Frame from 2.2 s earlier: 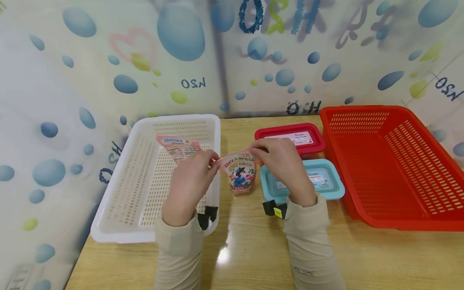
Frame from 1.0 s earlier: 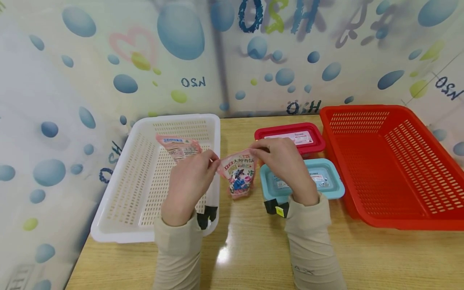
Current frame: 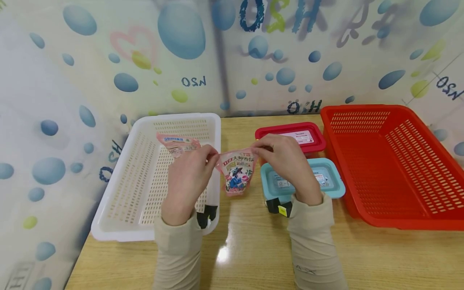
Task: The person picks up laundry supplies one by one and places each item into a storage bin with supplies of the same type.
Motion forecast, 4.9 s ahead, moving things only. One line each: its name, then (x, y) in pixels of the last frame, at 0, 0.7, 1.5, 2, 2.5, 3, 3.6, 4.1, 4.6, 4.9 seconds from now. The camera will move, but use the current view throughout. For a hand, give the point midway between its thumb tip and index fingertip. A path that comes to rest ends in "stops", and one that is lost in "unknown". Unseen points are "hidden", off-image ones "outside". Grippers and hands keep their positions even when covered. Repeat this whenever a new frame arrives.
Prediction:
left hand: (215, 157) (214, 155) (214, 154) (214, 152) (214, 152) (215, 150) (213, 147) stops
right hand: (248, 149) (248, 148) (249, 146) (250, 146) (250, 145) (251, 143) (252, 139) stops

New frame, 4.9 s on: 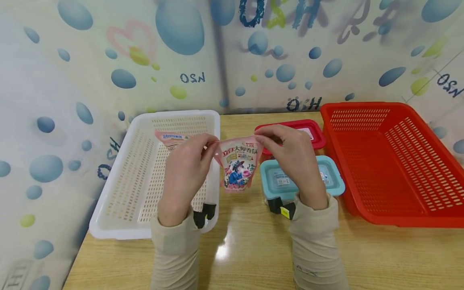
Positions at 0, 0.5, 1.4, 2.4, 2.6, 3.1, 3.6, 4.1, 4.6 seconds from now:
pink detergent pouch: (238, 164) (235, 163) (236, 161) (237, 159) (236, 159) (233, 157) (224, 157) stops
left hand: (214, 143) (210, 143) (209, 141) (210, 137) (209, 137) (205, 136) (194, 135) stops
right hand: (254, 135) (252, 137) (252, 137) (257, 132) (256, 132) (255, 132) (247, 135) stops

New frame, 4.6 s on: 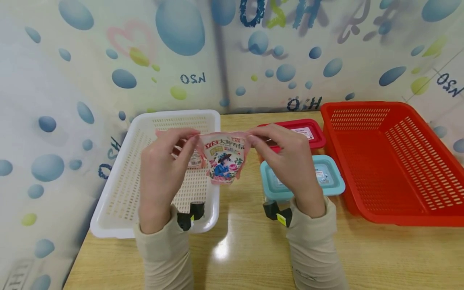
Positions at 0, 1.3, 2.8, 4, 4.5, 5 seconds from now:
pink detergent pouch: (224, 157) (217, 155) (203, 154) (194, 158) (194, 162) (194, 163)
left hand: (193, 136) (186, 134) (173, 131) (164, 137) (165, 142) (165, 147)
right hand: (245, 137) (241, 139) (227, 141) (214, 146) (213, 146) (211, 149)

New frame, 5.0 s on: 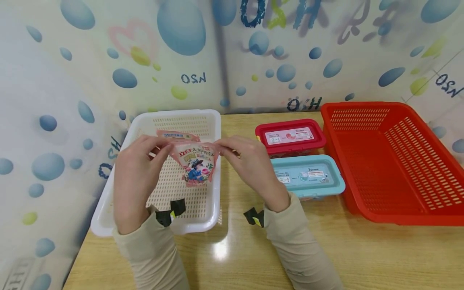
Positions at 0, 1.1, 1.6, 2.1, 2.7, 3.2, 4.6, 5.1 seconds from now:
pink detergent pouch: (195, 163) (191, 165) (190, 165) (189, 167) (190, 169) (189, 173) stops
left hand: (166, 146) (162, 148) (162, 151) (159, 152) (160, 156) (159, 160) (162, 159) (157, 157)
right hand: (212, 148) (205, 152) (203, 154) (200, 156) (199, 159) (198, 162) stops

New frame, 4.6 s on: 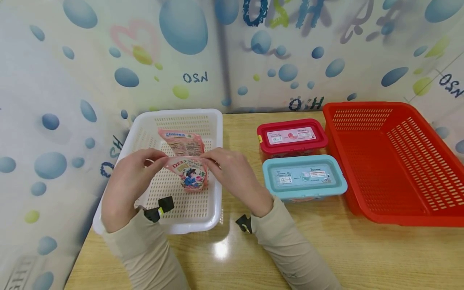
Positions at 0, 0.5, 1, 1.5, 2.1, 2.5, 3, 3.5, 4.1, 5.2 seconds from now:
left hand: (164, 158) (159, 156) (164, 159) (165, 158) (165, 151) (166, 149) (166, 145) (177, 140) (191, 141) (251, 153)
right hand: (197, 160) (196, 160) (195, 160) (195, 160) (195, 160) (195, 160) (196, 159) (204, 153) (240, 142) (306, 143)

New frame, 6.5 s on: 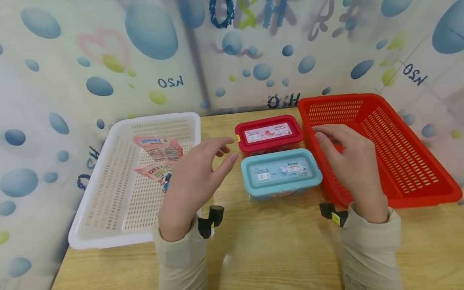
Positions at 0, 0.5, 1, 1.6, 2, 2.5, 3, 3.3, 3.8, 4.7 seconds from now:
left hand: (232, 149) (236, 154) (240, 160) (243, 158) (245, 164) (247, 165) (245, 169) (246, 169) (245, 169) (241, 167)
right hand: (312, 131) (307, 136) (300, 146) (298, 150) (297, 150) (295, 149) (296, 148) (296, 148) (297, 148) (293, 150)

